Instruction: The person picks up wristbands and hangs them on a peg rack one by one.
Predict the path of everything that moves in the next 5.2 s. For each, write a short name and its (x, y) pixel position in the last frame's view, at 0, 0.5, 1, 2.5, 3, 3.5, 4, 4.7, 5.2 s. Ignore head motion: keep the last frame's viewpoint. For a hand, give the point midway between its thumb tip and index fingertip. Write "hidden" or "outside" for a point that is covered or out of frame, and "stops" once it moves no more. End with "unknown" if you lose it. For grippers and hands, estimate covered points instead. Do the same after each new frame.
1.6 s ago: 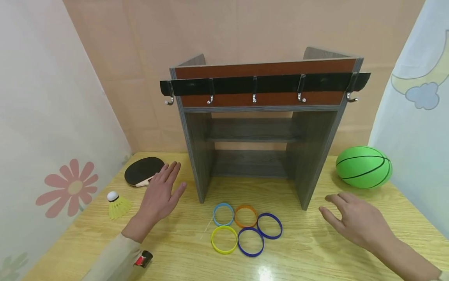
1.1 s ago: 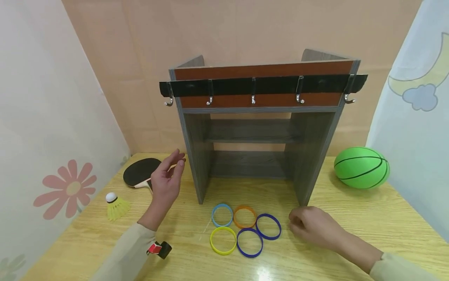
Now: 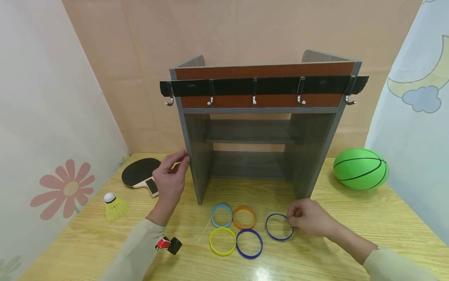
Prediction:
dark blue wristband: (279, 227) (272, 187) (243, 152) (177, 109) (178, 115) stops
right hand: (294, 224) (292, 193) (263, 160) (195, 120) (195, 125) (200, 130) (226, 155) (260, 200) (264, 218)

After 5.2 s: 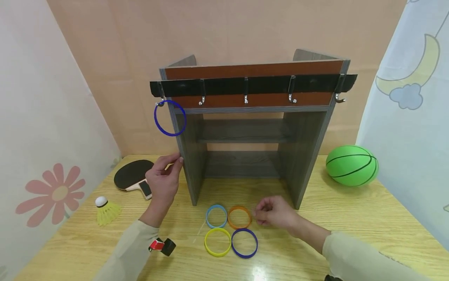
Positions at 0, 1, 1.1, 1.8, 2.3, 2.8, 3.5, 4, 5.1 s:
orange wristband: (239, 216) (240, 217) (240, 217) (243, 217) (245, 217) (249, 215) (246, 186) (237, 170) (208, 116)
right hand: (258, 217) (252, 222) (252, 222) (256, 220) (259, 219) (265, 218) (266, 195) (257, 182) (229, 132)

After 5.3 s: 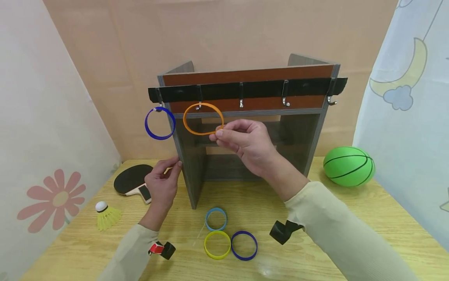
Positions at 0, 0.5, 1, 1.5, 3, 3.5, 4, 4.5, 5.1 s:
right hand: (224, 132) (223, 132) (222, 138) (235, 164) (259, 240) (256, 242) (255, 243) (255, 243) (258, 241)

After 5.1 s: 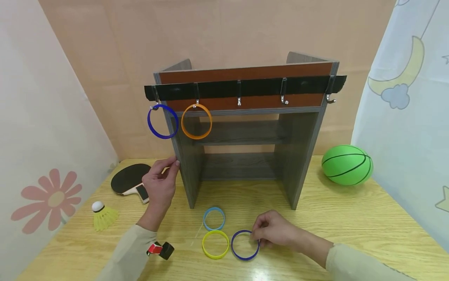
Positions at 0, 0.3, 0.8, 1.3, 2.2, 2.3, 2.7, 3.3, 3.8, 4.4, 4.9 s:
dark blue wristband: (246, 245) (247, 245) (248, 227) (250, 191) (245, 144) (243, 137) (240, 120) (240, 116) (238, 120) stops
right hand: (256, 241) (260, 241) (267, 232) (269, 201) (266, 159) (264, 151) (260, 135) (256, 130) (253, 133) (253, 158) (253, 204)

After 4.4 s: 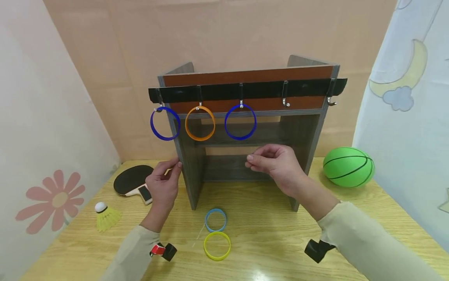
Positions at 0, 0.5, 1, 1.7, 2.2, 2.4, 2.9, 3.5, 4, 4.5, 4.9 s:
yellow wristband: (217, 246) (217, 246) (217, 246) (217, 246) (217, 245) (218, 245) (218, 245) (219, 248) (222, 249) (229, 248) (235, 245)
right hand: (255, 159) (254, 205) (240, 234) (231, 243) (230, 245) (230, 246) (230, 246) (232, 245) (236, 247) (245, 249) (253, 246)

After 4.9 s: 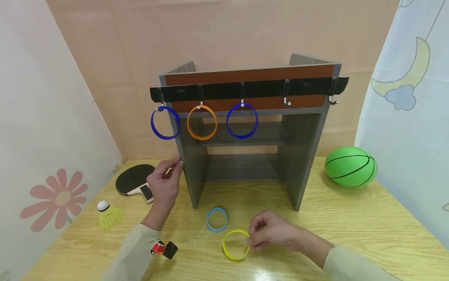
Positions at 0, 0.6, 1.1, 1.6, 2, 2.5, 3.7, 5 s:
yellow wristband: (236, 244) (250, 218) (261, 186) (280, 147) (291, 124) (294, 118) (285, 119) (285, 119)
right hand: (254, 245) (272, 223) (284, 197) (302, 164) (312, 143) (311, 136) (280, 163) (236, 220)

